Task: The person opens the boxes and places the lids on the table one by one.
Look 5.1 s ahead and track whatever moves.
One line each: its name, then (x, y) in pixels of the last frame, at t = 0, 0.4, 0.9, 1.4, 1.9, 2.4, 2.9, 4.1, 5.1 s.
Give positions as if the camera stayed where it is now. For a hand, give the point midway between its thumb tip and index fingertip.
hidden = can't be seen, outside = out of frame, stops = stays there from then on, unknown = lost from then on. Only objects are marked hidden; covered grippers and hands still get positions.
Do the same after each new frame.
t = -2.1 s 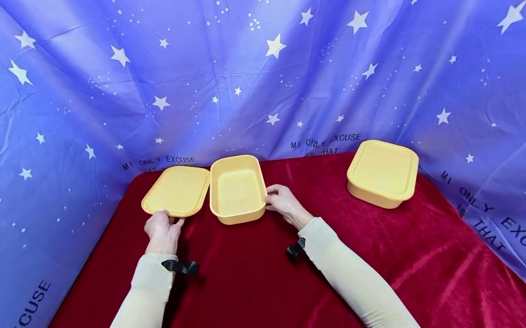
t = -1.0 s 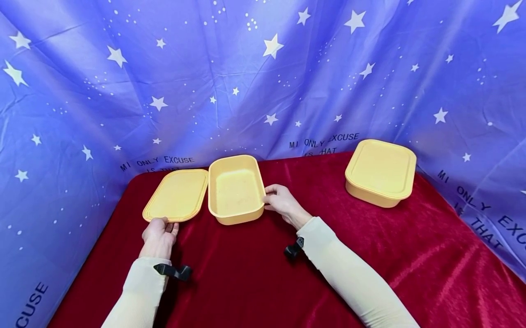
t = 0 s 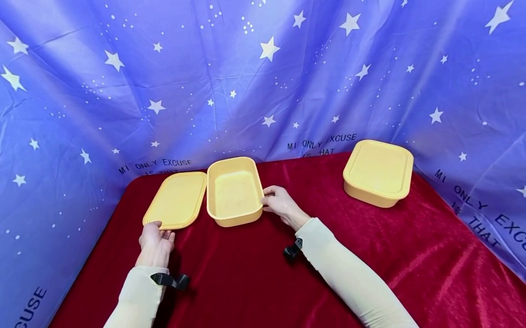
left hand: (163, 224) (160, 226) (161, 224) (174, 217) (186, 211) (195, 209) (199, 208) (204, 195) (223, 187)
right hand: (268, 198) (268, 197) (268, 198) (268, 198) (268, 197) (267, 197) (268, 197) (281, 190) (300, 184)

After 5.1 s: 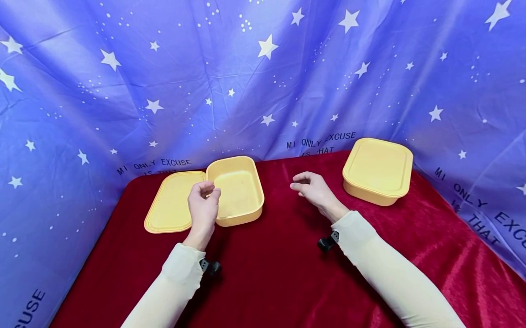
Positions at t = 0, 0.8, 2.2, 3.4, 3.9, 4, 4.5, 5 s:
left hand: (222, 187) (242, 184) (274, 180) (306, 179) (316, 180) (319, 180) (333, 180) (337, 180)
right hand: (299, 183) (321, 180) (355, 180) (376, 176) (386, 176) (388, 176) (397, 176) (405, 176)

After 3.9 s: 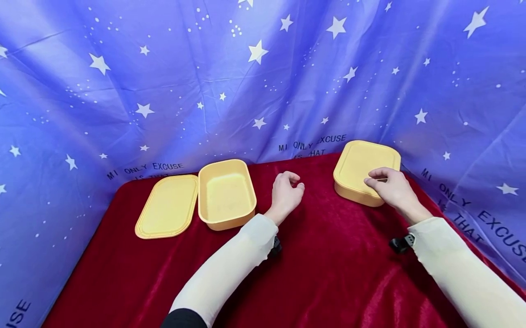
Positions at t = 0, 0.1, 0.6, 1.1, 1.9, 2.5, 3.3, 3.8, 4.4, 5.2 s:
left hand: (307, 182) (310, 182) (323, 182) (327, 182) (339, 177) (345, 178) (344, 181) (345, 183) (346, 185) (346, 188)
right hand: (375, 177) (376, 177) (385, 177) (393, 177) (404, 180) (401, 184) (400, 187) (397, 189) stops

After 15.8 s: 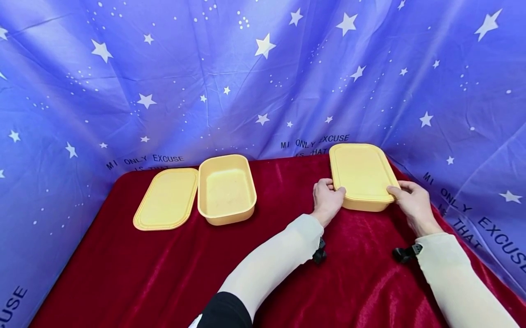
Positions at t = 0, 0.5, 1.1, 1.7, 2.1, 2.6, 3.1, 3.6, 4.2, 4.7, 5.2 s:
left hand: (346, 186) (351, 186) (359, 190) (368, 194) (370, 198) (369, 203) (367, 201) (371, 201) stops

